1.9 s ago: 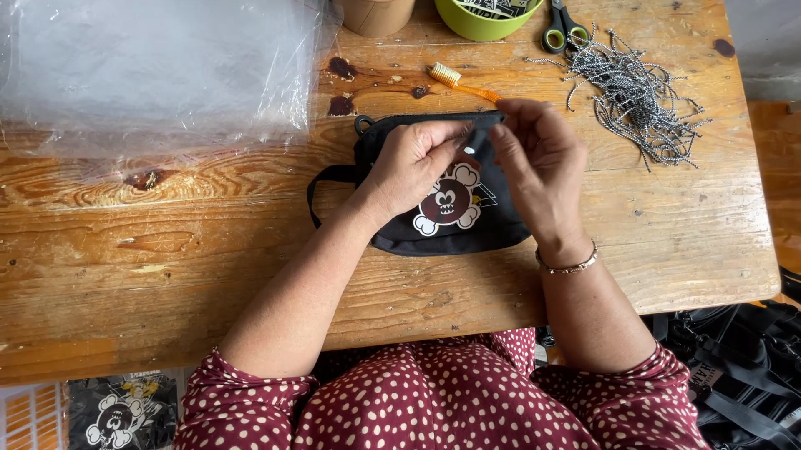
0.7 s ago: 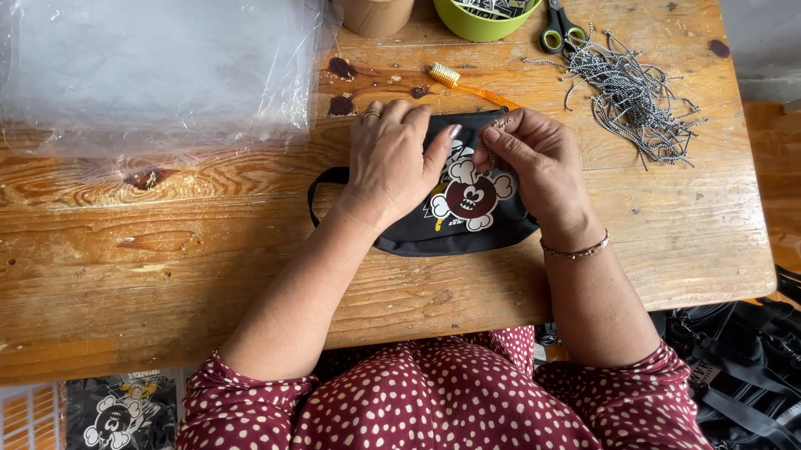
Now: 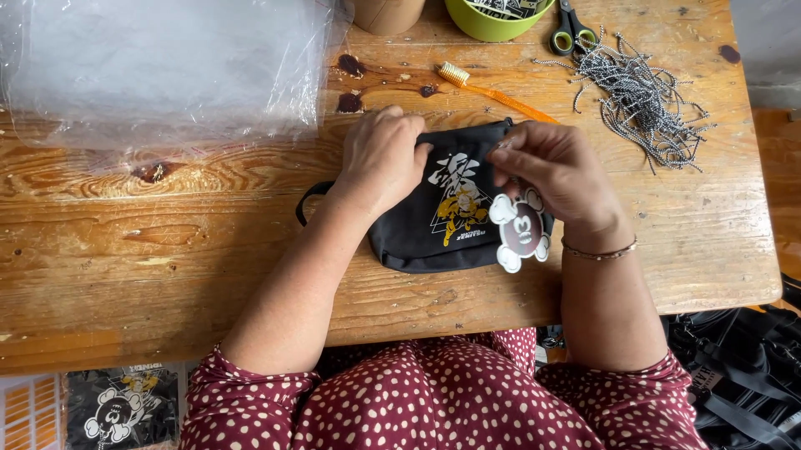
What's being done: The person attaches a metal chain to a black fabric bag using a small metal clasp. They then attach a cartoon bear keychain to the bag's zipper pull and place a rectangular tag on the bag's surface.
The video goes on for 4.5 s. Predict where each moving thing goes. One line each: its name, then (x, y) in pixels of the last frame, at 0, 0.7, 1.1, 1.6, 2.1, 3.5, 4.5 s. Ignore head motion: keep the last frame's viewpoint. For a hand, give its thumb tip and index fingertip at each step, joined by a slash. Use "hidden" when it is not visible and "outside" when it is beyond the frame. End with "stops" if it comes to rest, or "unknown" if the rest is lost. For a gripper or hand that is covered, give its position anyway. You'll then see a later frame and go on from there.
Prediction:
black fabric pouch with cartoon print: (444, 200) (433, 207) (422, 194) stops
cartoon bear tag on ball chain: (522, 229) (509, 218) (503, 213) (504, 212) (507, 213) (508, 215) (507, 207)
left hand: (421, 150)/(420, 141) (458, 133)/(458, 122) (454, 124)/(460, 110) (464, 117)/(461, 100) (470, 118)/(467, 106) (472, 112)/(482, 106) (481, 104)/(484, 106)
right hand: (495, 154)/(498, 159) (473, 162)/(477, 159) (471, 161)/(473, 158) (470, 162)/(471, 159) (473, 162)/(471, 154) (472, 164)/(470, 156) (475, 152)/(471, 148)

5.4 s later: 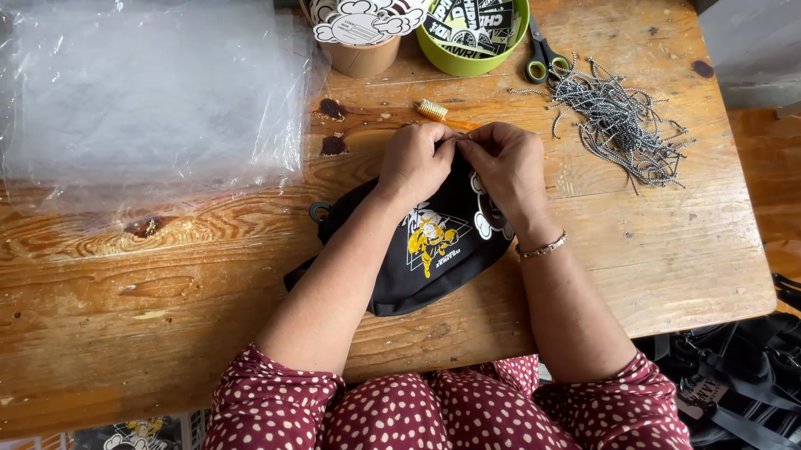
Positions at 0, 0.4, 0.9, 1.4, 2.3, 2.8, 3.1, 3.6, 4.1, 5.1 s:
left hand: (459, 140)/(462, 142) (461, 138)/(463, 143) (461, 141)/(464, 141) (461, 143)/(465, 139) (460, 139)/(462, 139) (452, 133)/(457, 135) (454, 133)/(453, 138) (442, 123)/(439, 130) (447, 127)/(443, 134) (449, 130)/(445, 138)
right hand: (464, 145)/(464, 140) (468, 147)/(466, 143) (469, 146)/(471, 145) (470, 141)/(473, 146) (470, 142)/(471, 140) (463, 138)/(465, 137) (464, 141)/(463, 140) (466, 132)/(460, 136) (483, 141)/(481, 140) (473, 174)/(467, 164)

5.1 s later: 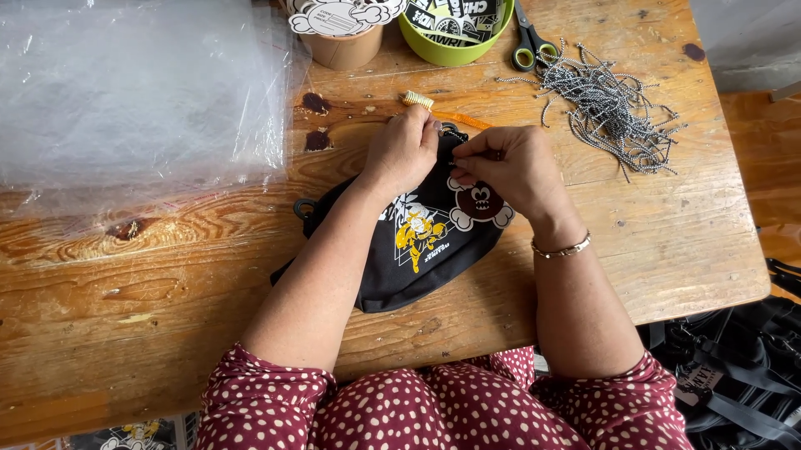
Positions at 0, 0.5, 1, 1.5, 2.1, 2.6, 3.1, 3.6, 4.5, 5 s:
cartoon bear tag on ball chain: (479, 200) (469, 197) (477, 195) (471, 190) (471, 193) (481, 185) (475, 180) (483, 156) (484, 149) (475, 167)
left hand: (436, 122)/(433, 131) (435, 120)/(432, 122) (449, 122)/(442, 126) (445, 123)/(444, 128) (440, 114)/(441, 118) (469, 146)/(467, 122) (466, 135)/(462, 129) (450, 123)/(451, 120) (459, 125)/(459, 129) (461, 122)/(457, 122)
right hand: (461, 167)/(454, 156) (457, 132)/(446, 132) (465, 124)/(459, 130) (459, 118)/(454, 113) (451, 130)/(445, 128) (459, 115)/(460, 111) (450, 117)/(450, 113) (457, 154)/(477, 138) (447, 161)/(480, 127) (460, 138)/(458, 126)

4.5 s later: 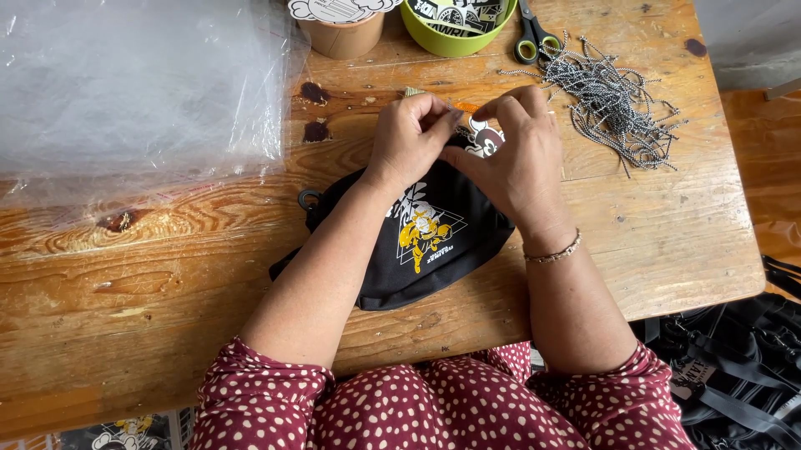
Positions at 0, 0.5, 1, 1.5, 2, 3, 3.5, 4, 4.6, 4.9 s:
cartoon bear tag on ball chain: (486, 141) (475, 160) (479, 163) (478, 165) (481, 160) (479, 126) (477, 121) (478, 121) (475, 123) (470, 123)
left hand: (460, 117)/(460, 121) (461, 114)/(457, 114) (464, 114)/(465, 110) (469, 115)/(468, 107) (465, 122)/(468, 110) (463, 134)/(474, 117) (457, 116)/(470, 117) (457, 123)/(465, 114) (450, 122)/(456, 102) (450, 118)/(455, 101)
right hand: (447, 153)/(482, 119) (461, 130)/(459, 118) (462, 120)/(462, 125) (456, 125)/(460, 137) (470, 116)/(466, 129) (473, 134)/(466, 125) (463, 125)/(465, 118) (463, 128)/(465, 121) (462, 134)/(468, 131) (460, 140)/(462, 134)

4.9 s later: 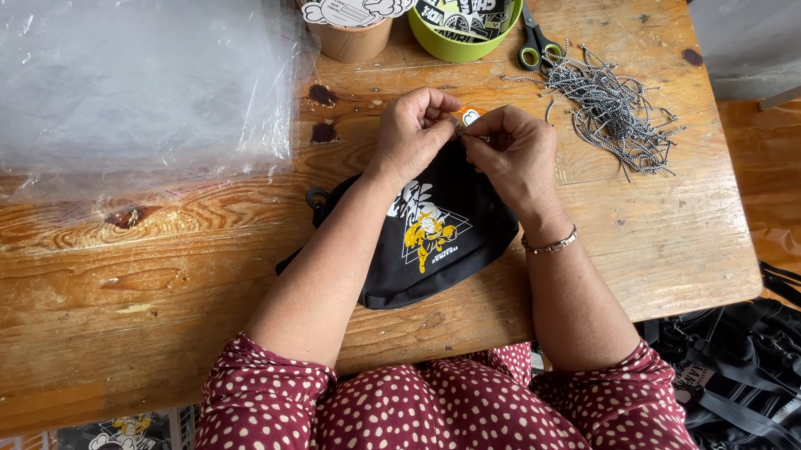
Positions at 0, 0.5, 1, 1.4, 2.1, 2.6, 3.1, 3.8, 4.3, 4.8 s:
cartoon bear tag on ball chain: (476, 126) (473, 149) (475, 151) (475, 148) (474, 143) (475, 145) (479, 147) (494, 118) stops
left hand: (455, 121)/(461, 104) (456, 123)/(469, 107) (464, 132)/(474, 116) (468, 130)/(471, 120) (465, 134)/(472, 126) (468, 136)/(472, 126) (467, 131)/(477, 117) (458, 131)/(466, 112) (455, 129)/(464, 111) (471, 126)/(470, 109)
right hand: (465, 142)/(467, 137) (462, 127)/(466, 123) (468, 115)/(477, 109) (461, 115)/(461, 103) (468, 124)/(465, 115) (468, 132)/(459, 119) (472, 122)/(473, 125) (470, 131)/(470, 124) (468, 138)/(462, 132) (469, 139)/(467, 140)

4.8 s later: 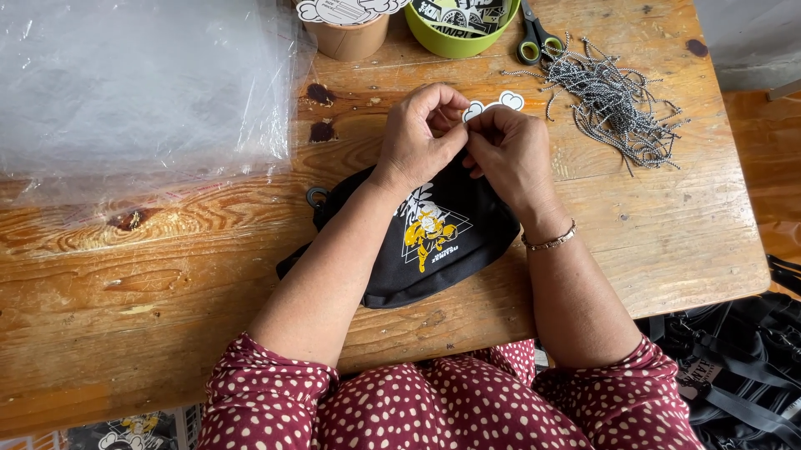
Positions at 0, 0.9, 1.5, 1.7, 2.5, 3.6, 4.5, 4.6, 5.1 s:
cartoon bear tag on ball chain: (493, 114) (482, 125) (474, 123) (475, 124) (471, 130) (491, 138) (493, 138) (491, 139) (490, 156)
left hand: (469, 123)/(468, 105) (478, 144)/(472, 131) (473, 140)/(475, 134) (474, 135)/(475, 135) (462, 116)/(461, 120) (481, 147)/(468, 135) (467, 153)/(466, 138) (465, 152)/(467, 136) (460, 147)/(460, 131)
right hand: (468, 135)/(465, 137) (474, 134)/(479, 132) (479, 134)/(479, 129) (482, 129)/(480, 126) (475, 126)/(474, 125) (467, 166)/(493, 132) (463, 169)/(480, 114) (464, 168)/(478, 114) (453, 186)/(502, 144)

